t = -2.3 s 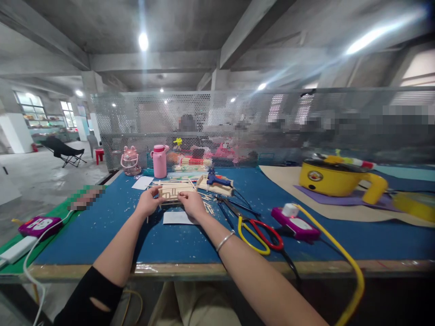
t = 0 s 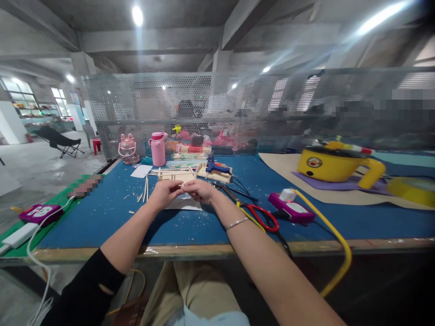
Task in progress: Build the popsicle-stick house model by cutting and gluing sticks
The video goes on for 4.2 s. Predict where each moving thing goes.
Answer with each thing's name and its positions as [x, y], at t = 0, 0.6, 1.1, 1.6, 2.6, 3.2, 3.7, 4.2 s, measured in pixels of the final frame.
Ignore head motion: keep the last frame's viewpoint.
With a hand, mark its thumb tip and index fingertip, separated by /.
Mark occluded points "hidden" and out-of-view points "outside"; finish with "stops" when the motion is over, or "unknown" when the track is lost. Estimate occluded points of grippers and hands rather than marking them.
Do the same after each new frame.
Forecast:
red and yellow handled scissors: [251, 213] [251, 213] [251, 213] [242, 211] [214, 185] [203, 176] [210, 176] [206, 181]
short wooden stick: [182, 186] [182, 187] [178, 182] [179, 182] [191, 190] [193, 182] [192, 179] [190, 184]
left hand: [183, 191]/[185, 184] [185, 194]/[188, 186] [186, 186]/[180, 175] [188, 186]/[184, 180] [193, 191]/[189, 192] [195, 186]/[197, 186] [191, 182]/[192, 179] [196, 180]/[185, 184]
right hand: [181, 189]/[186, 192] [181, 188]/[187, 191] [180, 182]/[181, 185] [213, 184]/[217, 188] [204, 190]/[205, 180] [192, 183]/[194, 173] [198, 177]/[204, 170] [193, 184]/[196, 173]

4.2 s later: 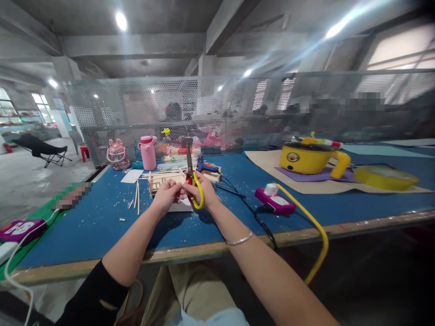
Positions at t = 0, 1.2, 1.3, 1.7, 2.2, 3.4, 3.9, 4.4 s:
red and yellow handled scissors: [194, 181] [186, 190] stops
short wooden stick: [180, 186] [172, 178] stops
left hand: [185, 181]/[175, 186] [174, 175]/[164, 182] [174, 176]/[164, 183] [174, 177]/[165, 186] [173, 179]/[168, 186] [176, 180]/[166, 186] [175, 176]/[164, 179] [177, 177]/[165, 181]
right hand: [183, 185]/[185, 174] [179, 195]/[172, 185] [179, 195]/[172, 185] [180, 195]/[172, 185] [180, 195]/[173, 185] [183, 198]/[179, 193] [174, 201]/[172, 188] [175, 197]/[173, 188]

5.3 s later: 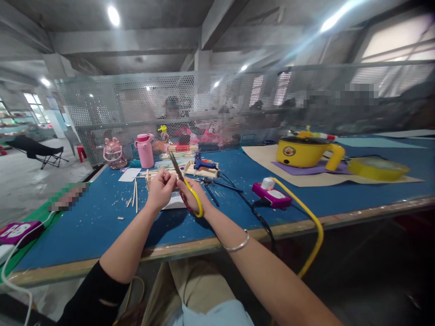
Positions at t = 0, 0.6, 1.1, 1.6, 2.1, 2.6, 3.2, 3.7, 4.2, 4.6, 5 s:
red and yellow handled scissors: [186, 185] [195, 182] [195, 182] [196, 180] [197, 180] [197, 180] [183, 186] stops
short wooden stick: [175, 177] [171, 176] [181, 179] [180, 183] [183, 185] [183, 184] [172, 174] stops
left hand: [176, 176]/[166, 182] [174, 175]/[166, 184] [185, 178]/[187, 180] [181, 178]/[176, 190] [184, 185]/[183, 187] [183, 181]/[185, 189] [172, 172]/[171, 177] stops
right hand: [178, 181]/[177, 185] [184, 181]/[186, 174] [183, 180]/[187, 174] [183, 182]/[188, 171] [184, 181]/[190, 171] [183, 181]/[189, 172] [175, 191]/[172, 182] [175, 193]/[169, 183] [180, 191]/[169, 184] unknown

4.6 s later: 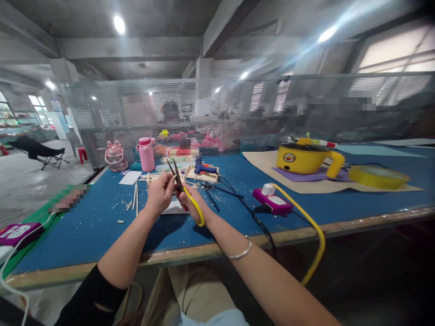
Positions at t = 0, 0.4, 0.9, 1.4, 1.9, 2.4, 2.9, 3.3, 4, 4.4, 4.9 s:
red and yellow handled scissors: [184, 191] [184, 191] [197, 187] [195, 187] [184, 191] [184, 192] [184, 190] [184, 191] [184, 192] [185, 193] [194, 187]
short wooden stick: [174, 177] [173, 177] [183, 185] [184, 186] [173, 178] [174, 179] [174, 177] [173, 178] [174, 179] [174, 178] [182, 181]
left hand: [174, 179]/[174, 182] [174, 179]/[173, 184] [182, 189]/[181, 193] [184, 184]/[182, 197] [174, 175]/[171, 185] [174, 178]/[175, 185] [174, 179]/[175, 185] [174, 179]/[175, 185] [175, 179]/[175, 187] [175, 179]/[174, 187] [181, 183]/[182, 184]

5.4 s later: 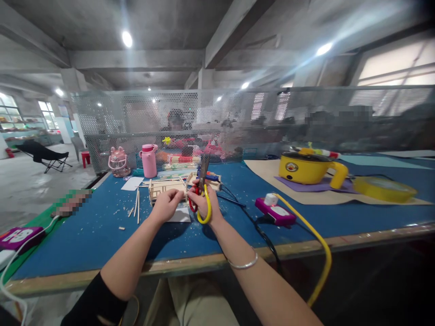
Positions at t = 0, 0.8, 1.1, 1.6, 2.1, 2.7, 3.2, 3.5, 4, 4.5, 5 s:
red and yellow handled scissors: [201, 193] [234, 225] [244, 223] stops
short wooden stick: [186, 193] [184, 205] [182, 202] [183, 209] [183, 210] [183, 210] [183, 210] [182, 211] [183, 211] [183, 211] [185, 204]
left hand: [184, 193]/[184, 199] [184, 204]/[181, 212] [181, 201]/[179, 210] [181, 215]/[183, 213] [179, 218]/[182, 214] [180, 218]/[182, 212] [179, 218]/[181, 212] [179, 218]/[182, 213] [180, 218]/[182, 212] [180, 218]/[182, 212] [186, 208]/[183, 208]
right hand: [187, 192]/[192, 184] [221, 210]/[219, 208] [183, 204]/[182, 206] [184, 209]/[186, 215] [186, 215]/[186, 220] [184, 215]/[184, 218] [185, 215]/[186, 219] [184, 215]/[185, 219] [185, 214]/[186, 219] [186, 213]/[185, 218] [185, 200]/[188, 209]

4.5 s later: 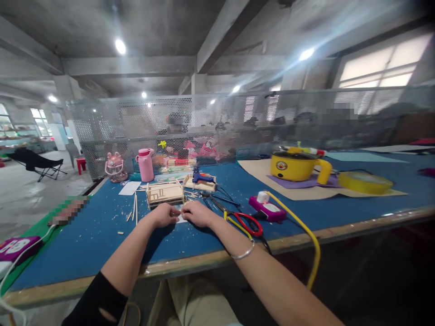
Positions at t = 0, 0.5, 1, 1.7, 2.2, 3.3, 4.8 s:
short wooden stick: [181, 213] [182, 206] [181, 203] [179, 212] [179, 211] [184, 202] [171, 189]
left hand: [178, 220]/[180, 213] [183, 209]/[180, 210] [184, 205]/[181, 211] [177, 218]/[178, 213] [178, 217]/[178, 212] [185, 208]/[184, 208] unknown
right hand: [183, 215]/[182, 219] [182, 202]/[185, 210] [182, 204]/[180, 206] [181, 213]/[183, 217] [182, 211]/[182, 214] [183, 200]/[183, 203] [172, 192]/[172, 189]

